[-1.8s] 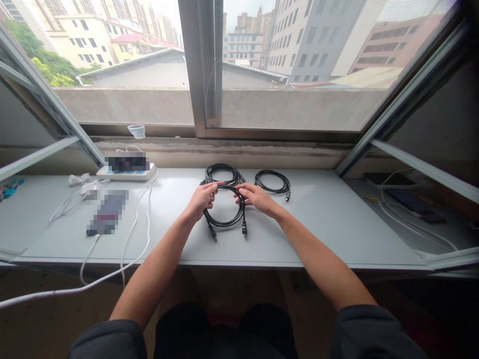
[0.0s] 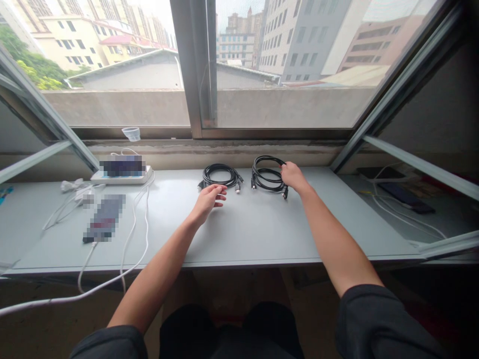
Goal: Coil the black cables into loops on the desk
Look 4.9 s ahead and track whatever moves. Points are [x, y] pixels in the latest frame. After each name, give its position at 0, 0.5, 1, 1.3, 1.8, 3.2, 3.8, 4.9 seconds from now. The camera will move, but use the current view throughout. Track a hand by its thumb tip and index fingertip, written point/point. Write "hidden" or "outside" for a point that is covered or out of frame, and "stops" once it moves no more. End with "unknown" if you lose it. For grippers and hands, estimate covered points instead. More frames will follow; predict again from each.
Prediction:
black cable with plugs: [220, 175] [220, 175] [220, 175] [220, 174] [223, 172] [227, 175] [238, 182] [225, 186]
left hand: [223, 188]/[226, 190] [222, 187]/[225, 190] [213, 175]/[207, 173] [208, 177]/[207, 175] [212, 172]/[210, 171] [224, 177]/[219, 180] [231, 184]/[230, 179] [214, 174]/[214, 171]
right hand: [283, 166]/[279, 169] [282, 178]/[283, 176] [278, 171]/[283, 167] [261, 169]/[260, 165] [242, 183]/[240, 174] [240, 175]/[238, 176] [245, 175]/[244, 174] [241, 183]/[236, 186]

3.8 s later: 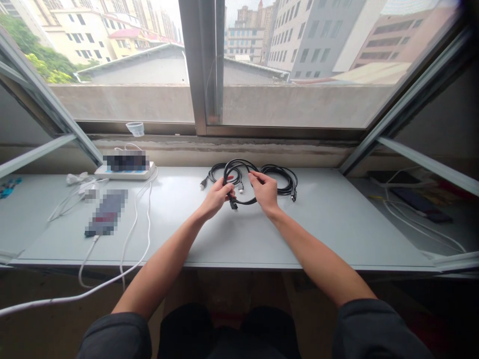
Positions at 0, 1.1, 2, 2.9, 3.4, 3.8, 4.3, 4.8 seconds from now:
black cable with plugs: [242, 182] [229, 186] [224, 192] [222, 185] [222, 195] [225, 203] [235, 176] [224, 196]
left hand: [235, 184]/[234, 179] [217, 172]/[217, 170] [206, 184]/[208, 186] [201, 171]/[200, 181] [225, 182]/[232, 185] [239, 201]/[240, 202] [209, 178]/[212, 175] [216, 183]/[220, 175]
right hand: [249, 174]/[248, 173] [245, 183]/[239, 185] [249, 189]/[247, 192] [261, 176]/[256, 176] [236, 200]/[234, 195] [230, 203]/[240, 202] [255, 170]/[261, 172] [239, 185]/[241, 186]

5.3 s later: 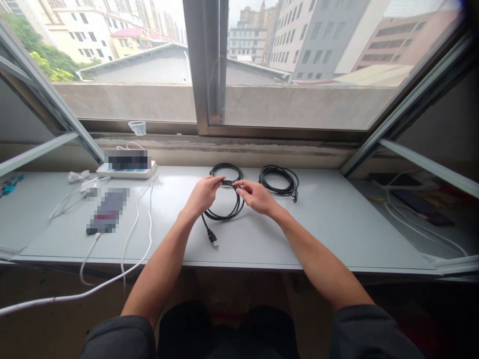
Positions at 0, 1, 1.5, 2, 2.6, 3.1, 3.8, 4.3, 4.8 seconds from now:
black cable with plugs: [223, 201] [237, 188] [233, 191] [232, 194] [228, 186] [234, 185] [269, 168] [280, 174] [282, 177]
left hand: [221, 183]/[227, 179] [218, 171]/[224, 184] [219, 174]/[220, 182] [221, 171]/[219, 186] [207, 167]/[214, 184] [213, 169]/[219, 185] [230, 179]/[234, 184] [233, 183]/[235, 188] [222, 174]/[211, 172]
right hand: [236, 191]/[232, 188] [252, 174]/[251, 174] [247, 174]/[241, 179] [243, 173]/[245, 186] [247, 172]/[244, 184] [245, 176]/[248, 190] [281, 159]/[281, 172] [294, 169]/[291, 179] [301, 165]/[301, 168]

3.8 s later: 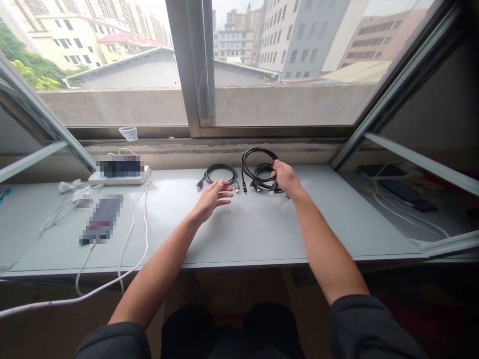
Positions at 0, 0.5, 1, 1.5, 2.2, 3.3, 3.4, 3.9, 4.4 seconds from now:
black cable with plugs: [260, 167] [272, 172] [274, 175] stops
black cable with plugs: [219, 176] [219, 176] [219, 176] [218, 179] [229, 176] [227, 184] [219, 183] [219, 179] [216, 178]
left hand: [224, 179]/[228, 185] [228, 184]/[230, 188] [217, 175]/[206, 174] [207, 185]/[205, 183] [225, 185]/[213, 178] [211, 186]/[212, 183] [204, 182]/[204, 177] [201, 186]/[195, 183] [188, 171]/[189, 173]
right hand: [273, 157]/[274, 170] [287, 166]/[285, 177] [293, 162]/[293, 165] [236, 189]/[235, 186] [233, 186]/[235, 185] [233, 183]/[242, 176] [233, 185]/[237, 181] [242, 176]/[242, 185] [253, 180]/[247, 161]

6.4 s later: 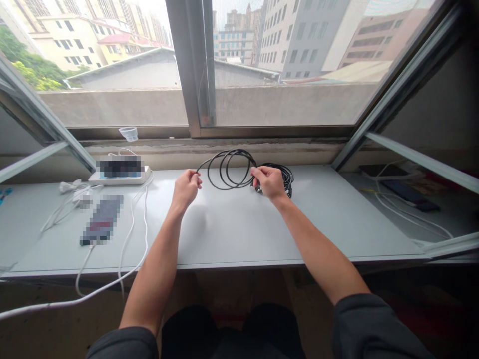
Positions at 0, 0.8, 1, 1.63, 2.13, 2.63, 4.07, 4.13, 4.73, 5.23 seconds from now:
black cable with plugs: [231, 170] [224, 174] [223, 176] [232, 197] [228, 190] [229, 205] [227, 194] stops
left hand: [199, 175]/[201, 177] [213, 169]/[209, 171] [211, 170]/[208, 172] [224, 179]/[224, 183] [215, 179]/[217, 171] unknown
right hand: [252, 167]/[251, 178] [239, 176]/[245, 186] [239, 179]/[243, 171] [237, 177]/[241, 180] [240, 175]/[237, 173] [233, 184]/[233, 185] unknown

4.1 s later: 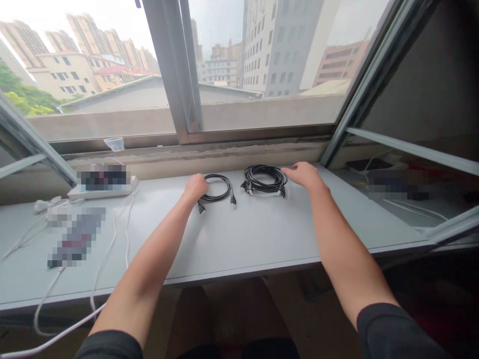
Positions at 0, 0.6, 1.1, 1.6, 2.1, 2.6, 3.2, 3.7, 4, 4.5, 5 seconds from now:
black cable with plugs: [264, 177] [265, 174] [263, 173] [266, 168] [259, 164] [232, 170] [235, 173] [227, 170] [218, 182] [219, 188] [214, 179]
left hand: [205, 183]/[206, 184] [221, 176]/[225, 174] [220, 183]/[226, 182] [226, 184]/[232, 183] [239, 182]/[234, 181] [232, 174]/[231, 176] [240, 185]/[235, 189] [214, 174]/[208, 160] [201, 174]/[201, 162] [198, 181]/[201, 174] [168, 168]/[176, 167]

